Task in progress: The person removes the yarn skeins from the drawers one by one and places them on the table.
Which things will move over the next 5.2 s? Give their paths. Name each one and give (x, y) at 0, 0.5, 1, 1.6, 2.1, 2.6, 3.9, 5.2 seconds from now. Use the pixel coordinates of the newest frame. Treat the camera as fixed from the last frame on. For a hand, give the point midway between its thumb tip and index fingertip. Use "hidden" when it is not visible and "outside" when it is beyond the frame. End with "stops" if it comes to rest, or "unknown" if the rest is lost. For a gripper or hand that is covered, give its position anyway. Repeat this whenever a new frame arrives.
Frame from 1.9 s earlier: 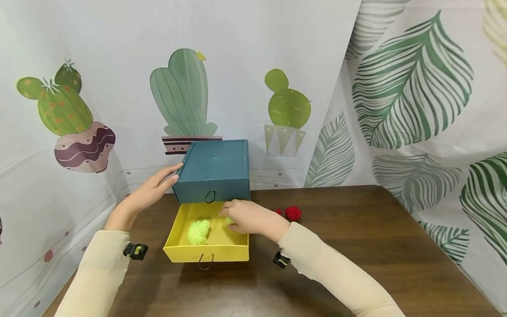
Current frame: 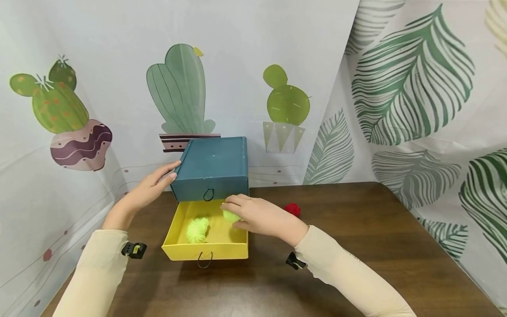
neon yellow round yarn ball: (231, 214) (257, 202) (294, 188) (309, 199) (309, 207) stops
right hand: (228, 219) (253, 205) (290, 191) (306, 200) (306, 209) (307, 211) (292, 189) (208, 224)

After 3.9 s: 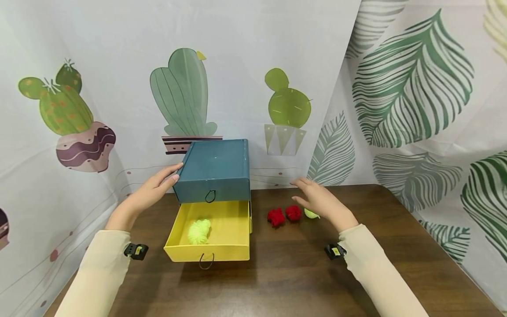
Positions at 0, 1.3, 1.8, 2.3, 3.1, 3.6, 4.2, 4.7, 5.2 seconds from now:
neon yellow fluffy yarn skein: (200, 232) (200, 232) (199, 234) (203, 234) (205, 232) (212, 228) (228, 216) (251, 206) (286, 193)
right hand: (293, 191) (210, 225) (198, 234) (202, 237) (205, 235) (214, 227) (229, 217) (253, 206) (287, 192)

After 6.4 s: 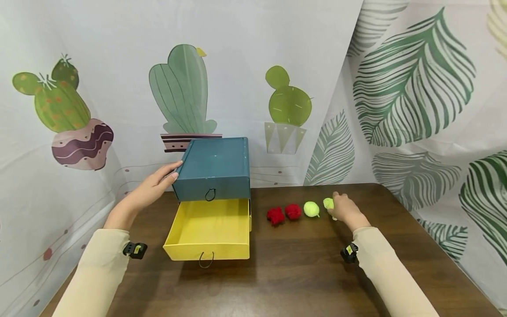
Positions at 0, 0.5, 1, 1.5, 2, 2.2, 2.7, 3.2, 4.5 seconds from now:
yellow drawer with loop handle: (210, 231) (210, 231) (210, 231) (210, 231) (210, 231) (210, 231) (210, 231) (210, 231) (214, 214)
right hand: (334, 204) (333, 204) (327, 188) (300, 173) (262, 188) (245, 203) (207, 264) (198, 271) (210, 228)

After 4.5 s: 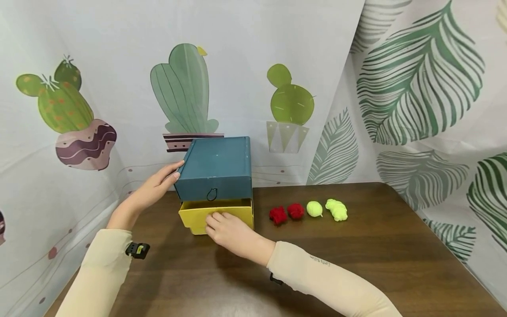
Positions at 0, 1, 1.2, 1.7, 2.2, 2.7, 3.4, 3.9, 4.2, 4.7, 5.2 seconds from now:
yellow drawer with loop handle: (202, 231) (202, 231) (202, 231) (217, 227) (218, 228) (218, 237) (217, 245) stops
right hand: (212, 228) (212, 232) (214, 239) (223, 235) (224, 239) (221, 258) (216, 273) (223, 242) (230, 247) (232, 248) (232, 242)

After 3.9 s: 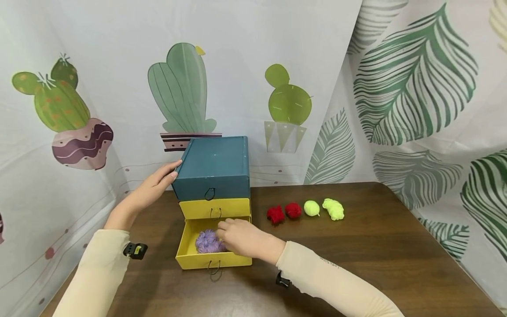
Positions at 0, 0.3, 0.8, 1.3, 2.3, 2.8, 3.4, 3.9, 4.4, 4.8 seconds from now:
long purple yarn skein: (217, 248) (222, 246) (221, 244) (223, 241) (235, 227) (261, 214) (302, 197) (334, 191) (345, 196) (349, 201)
right hand: (221, 242) (228, 247) (230, 247) (229, 241) (246, 227) (269, 217) (312, 201) (346, 197) (357, 206) (361, 213)

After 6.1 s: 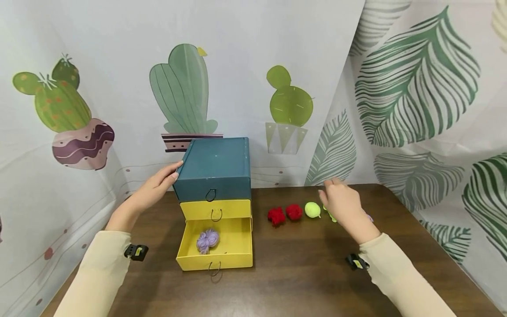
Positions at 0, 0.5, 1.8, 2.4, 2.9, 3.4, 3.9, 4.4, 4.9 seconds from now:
small purple yarn skein: (208, 240) (208, 240) (208, 242) (213, 244) (215, 243) (220, 242) (226, 237) (242, 227) (263, 219)
right hand: (326, 191) (266, 203) (211, 245) (216, 248) (219, 246) (222, 243) (230, 241) (245, 231) (267, 223)

